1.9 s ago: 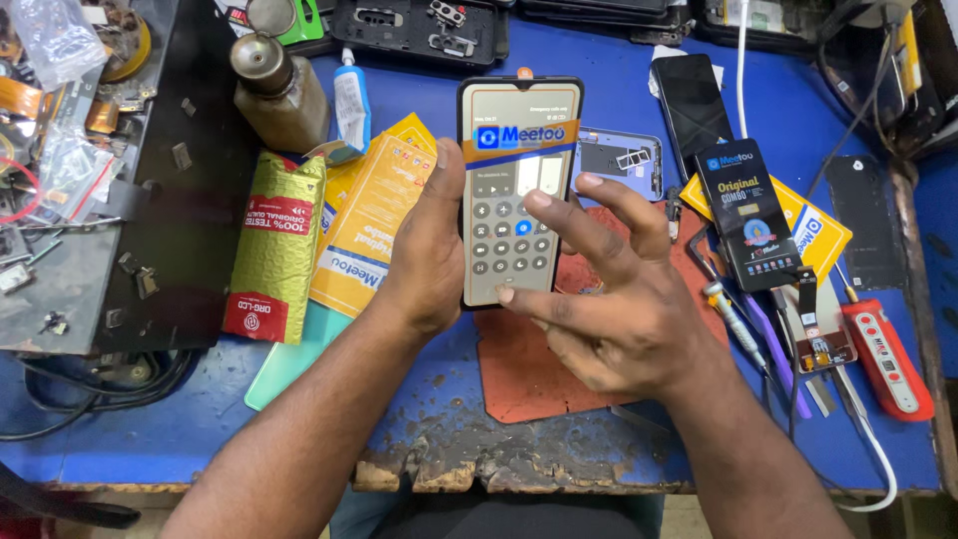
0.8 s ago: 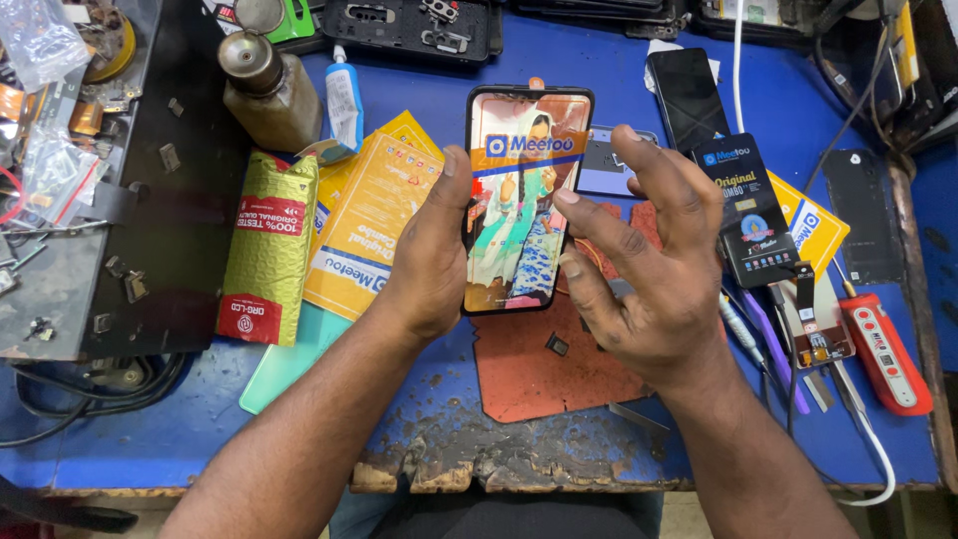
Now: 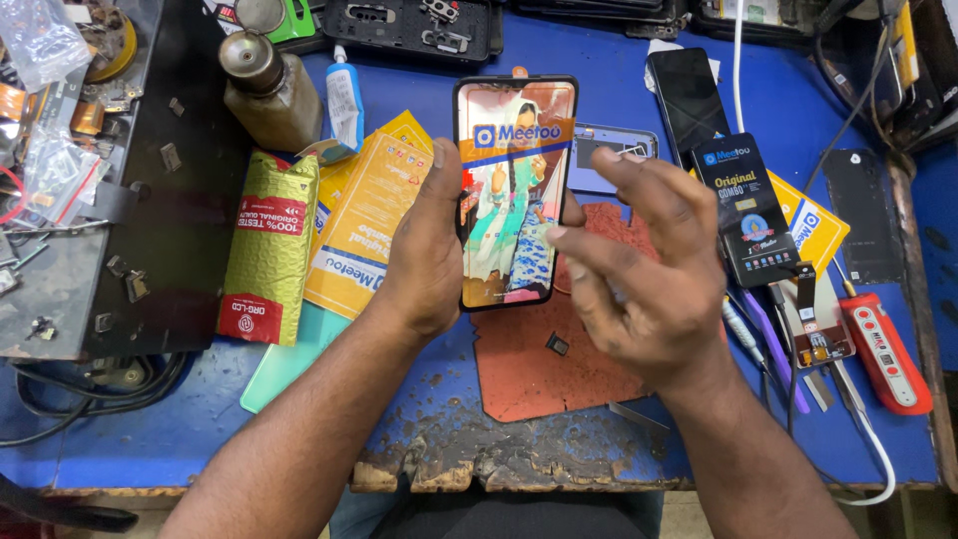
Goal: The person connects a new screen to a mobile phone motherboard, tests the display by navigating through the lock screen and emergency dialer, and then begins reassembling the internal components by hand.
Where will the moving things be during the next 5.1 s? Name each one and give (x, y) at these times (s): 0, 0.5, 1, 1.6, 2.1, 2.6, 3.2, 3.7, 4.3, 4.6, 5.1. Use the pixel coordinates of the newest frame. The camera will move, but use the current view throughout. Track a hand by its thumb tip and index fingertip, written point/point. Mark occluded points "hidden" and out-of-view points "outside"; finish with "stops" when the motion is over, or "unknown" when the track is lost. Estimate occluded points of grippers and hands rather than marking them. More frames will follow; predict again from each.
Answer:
smartphone with open back: (512, 193) (493, 177) (512, 176) (426, 160) (423, 162) (371, 149) (370, 147) (373, 153) (543, 253) (568, 347) (562, 361)
thin orange rubber band: hidden hidden hidden (562, 276) (566, 277) (508, 231) (484, 189) stops
dark gray motherboard cover: hidden hidden hidden (587, 314) hidden hidden (520, 213) stops
small silver and black phone component: (557, 344) (557, 344) (557, 344) (557, 344) (557, 344) (557, 344) (560, 358) (523, 292) (507, 274) (499, 265) (499, 265)
left hand: (437, 143)/(529, 156) (408, 148)/(538, 156) (545, 216)/(520, 134) (450, 165)/(464, 113) (449, 164)/(459, 118) (409, 152)/(403, 95) (394, 140)/(408, 116) (409, 163)/(407, 91) (587, 273)/(572, 209) (459, 336)/(481, 275) (411, 377)/(441, 338)
right hand: (571, 255)/(557, 237) (539, 261)/(522, 232) (546, 248)/(567, 207) (585, 349)/(564, 289) (597, 328)/(576, 289) (559, 275)/(537, 253) (594, 389)/(567, 362) (546, 306)/(543, 294) (592, 366)/(621, 273) (624, 404)/(618, 334) (622, 410)/(599, 342)

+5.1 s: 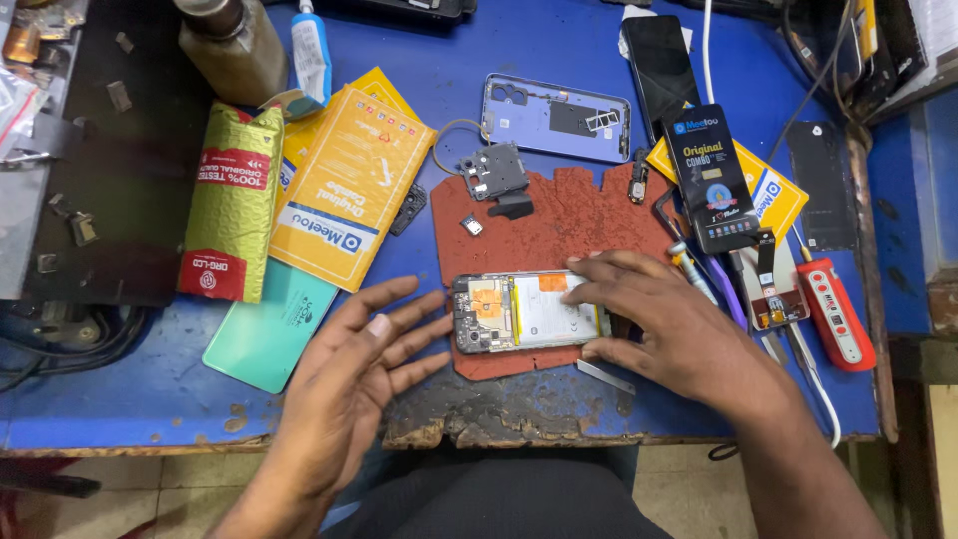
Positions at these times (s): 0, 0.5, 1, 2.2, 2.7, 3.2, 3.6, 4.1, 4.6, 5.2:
left hand: (382, 318)/(414, 287) (449, 328)/(445, 311) (480, 306)/(468, 287) (462, 299)/(465, 279) (475, 232)/(472, 225) (475, 230)/(473, 220) (467, 272)/(461, 264) (458, 304)/(465, 292) (459, 305)/(466, 286) (464, 233)/(471, 214)
right hand: (589, 359)/(569, 294) (578, 349)/(569, 299) (583, 344)/(584, 303) (582, 333)/(583, 301) stops

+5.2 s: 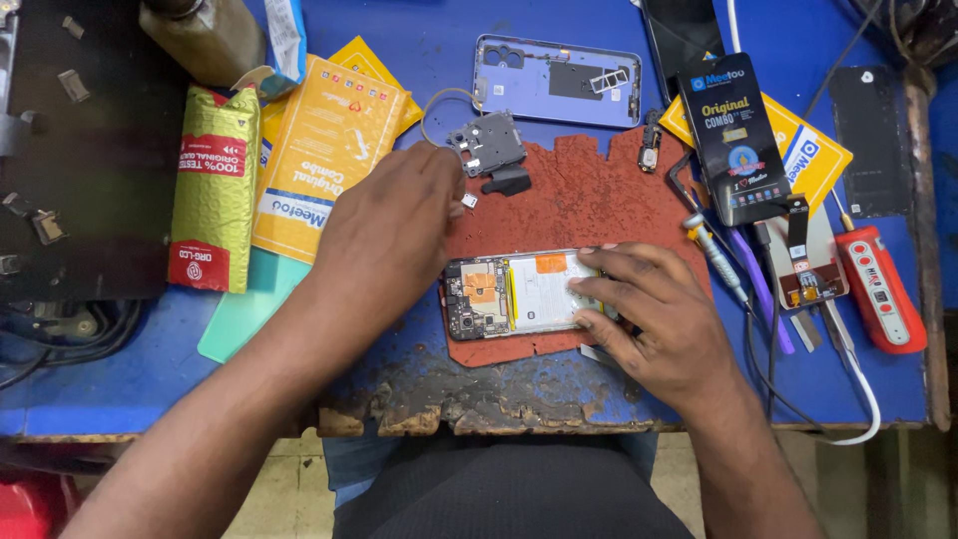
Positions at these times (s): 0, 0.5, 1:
left hand: (444, 212)/(449, 192) (448, 291)/(452, 275) (439, 288)/(459, 269)

